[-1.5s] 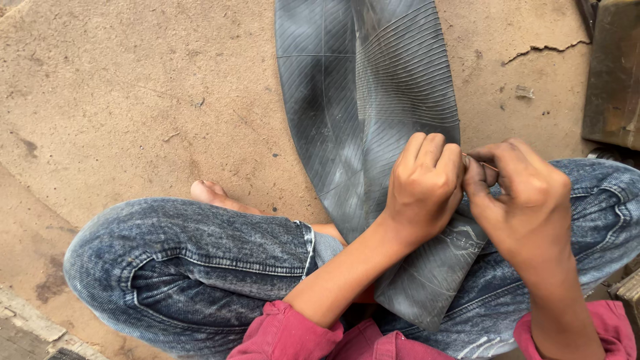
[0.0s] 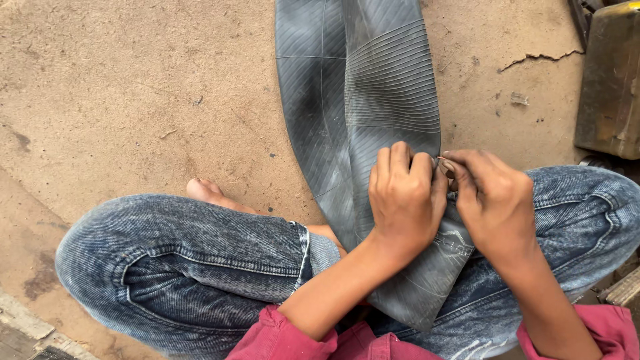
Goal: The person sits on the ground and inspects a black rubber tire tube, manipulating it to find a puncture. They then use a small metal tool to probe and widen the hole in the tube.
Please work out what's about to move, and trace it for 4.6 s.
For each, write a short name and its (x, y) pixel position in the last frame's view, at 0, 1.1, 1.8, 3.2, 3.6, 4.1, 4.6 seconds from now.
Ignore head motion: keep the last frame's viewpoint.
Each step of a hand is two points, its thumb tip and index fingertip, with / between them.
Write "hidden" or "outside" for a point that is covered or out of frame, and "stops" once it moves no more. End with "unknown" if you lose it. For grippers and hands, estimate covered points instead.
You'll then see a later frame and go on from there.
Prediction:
right hand: (457, 164)/(451, 150) (450, 169)/(458, 160) (444, 168)/(442, 164) (460, 176)/(464, 163) (455, 171)/(456, 161) (451, 166)/(453, 155) (455, 174)/(441, 152)

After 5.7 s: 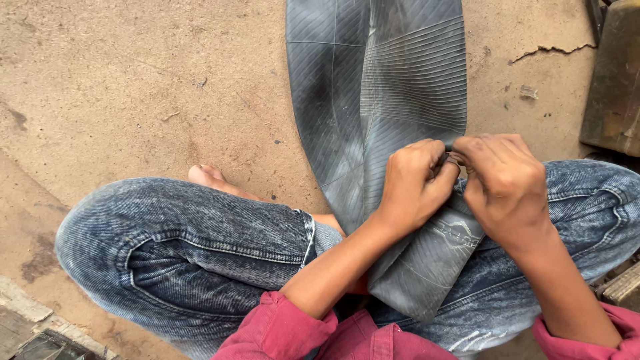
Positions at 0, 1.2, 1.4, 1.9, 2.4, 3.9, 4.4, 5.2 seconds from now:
small thin metal tool: hidden hidden hidden (422, 139) hidden (461, 159) (454, 158) (452, 159)
left hand: (453, 161)/(435, 168) (436, 154)/(422, 150) (435, 154)/(422, 151) (428, 158)/(419, 156) (445, 158)/(423, 145) (446, 169)/(426, 162) (444, 172)/(435, 162) (435, 165)/(430, 155)
right hand: (471, 163)/(458, 144) (448, 156)/(437, 146) (447, 155)/(437, 146) (442, 155)/(433, 145) (458, 146)/(455, 132) (457, 168)/(462, 154) (462, 166)/(460, 152) (470, 163)/(469, 150)

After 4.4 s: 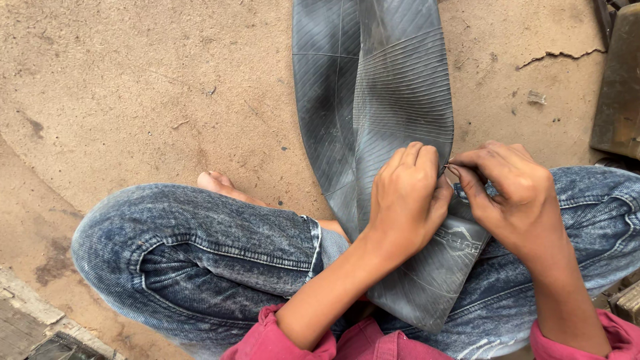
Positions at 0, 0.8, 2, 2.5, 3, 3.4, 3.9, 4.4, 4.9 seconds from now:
black rubber inner tube: (381, 132) (379, 133) (380, 133) (380, 131) (380, 130) (387, 113) (388, 123) (392, 125) (394, 112)
left hand: (443, 180)/(433, 170) (434, 173)/(428, 163) (438, 178)/(435, 169) (437, 175)/(434, 171) (437, 174)/(436, 169) (440, 168)/(444, 158) (444, 173)/(435, 173) (445, 175)/(437, 177) (436, 168)/(432, 167)
right hand: (460, 173)/(458, 160) (468, 170)/(466, 158) (452, 168)/(456, 157) (450, 166)/(456, 155) (452, 164)/(458, 156) (457, 152)/(469, 153) (457, 171)/(460, 155) (453, 174)/(455, 160) (448, 169)/(454, 157)

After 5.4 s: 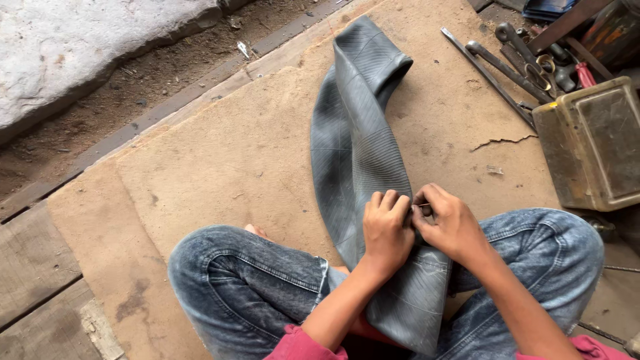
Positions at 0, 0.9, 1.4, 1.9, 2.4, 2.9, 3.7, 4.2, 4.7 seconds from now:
small thin metal tool: (420, 206) (423, 204) (416, 194) (415, 201) (412, 201) (410, 203) (413, 199) (406, 199) (405, 198)
right hand: (413, 210)/(417, 201) (416, 209)/(420, 201) (422, 199)/(419, 190) (419, 209)/(419, 199) (416, 208)/(417, 198) (412, 209)/(413, 199) (419, 205)/(414, 193) (419, 207)/(411, 192) (411, 197)/(414, 197)

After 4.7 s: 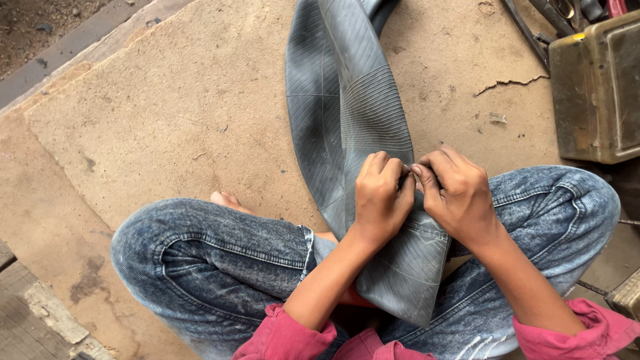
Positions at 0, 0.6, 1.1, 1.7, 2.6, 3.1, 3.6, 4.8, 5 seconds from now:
black rubber inner tube: (363, 134) (363, 132) (362, 132) (361, 131) (363, 138) (362, 139) (362, 137) (357, 122) (359, 123)
small thin metal tool: (411, 168) (419, 165) (409, 166) hidden hidden hidden hidden (486, 125) (505, 122)
left hand: (409, 172)/(403, 173) (409, 171)/(401, 171) (410, 170)/(400, 173) (412, 170)/(400, 174) (408, 176)/(399, 176) (403, 179)/(397, 180) (402, 176)/(398, 174) (393, 162)/(373, 152) (390, 163)/(381, 149)
right hand: (419, 167)/(423, 167) (423, 161)/(429, 163) (417, 168)/(421, 164) (415, 173)/(419, 154) (424, 182)/(413, 171) (418, 179)/(411, 171) (421, 184)/(413, 173) (488, 120)/(490, 114) (504, 115)/(514, 113)

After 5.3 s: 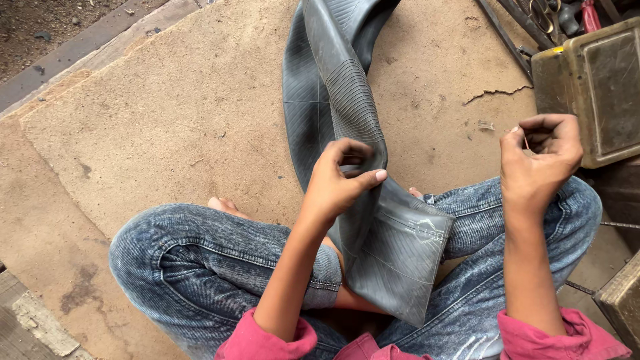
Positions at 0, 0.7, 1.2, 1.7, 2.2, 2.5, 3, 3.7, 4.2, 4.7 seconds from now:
black rubber inner tube: (353, 133) (357, 139) (351, 137) (354, 146) (355, 142) (355, 141) (358, 146) (344, 145) (354, 172) (422, 199)
small thin metal tool: (525, 140) (484, 132) (450, 144) hidden hidden hidden hidden hidden hidden hidden
left hand: (384, 174)/(369, 151) (378, 160)/(361, 156) (350, 122)/(355, 134) (359, 124)/(354, 130) (371, 132)/(355, 137) (374, 134)/(356, 137) (374, 137)/(357, 142) (296, 121)/(328, 139) (299, 173)/(326, 198) (417, 242)/(392, 256)
right hand: (515, 132)/(523, 128) (490, 131)/(484, 128) (456, 145)/(451, 144) (461, 146)/(454, 143) (489, 148)/(497, 145) (464, 169)/(476, 150) (422, 160)/(423, 133) (380, 289)/(374, 151) (392, 324)/(389, 179) (559, 258)/(493, 193)

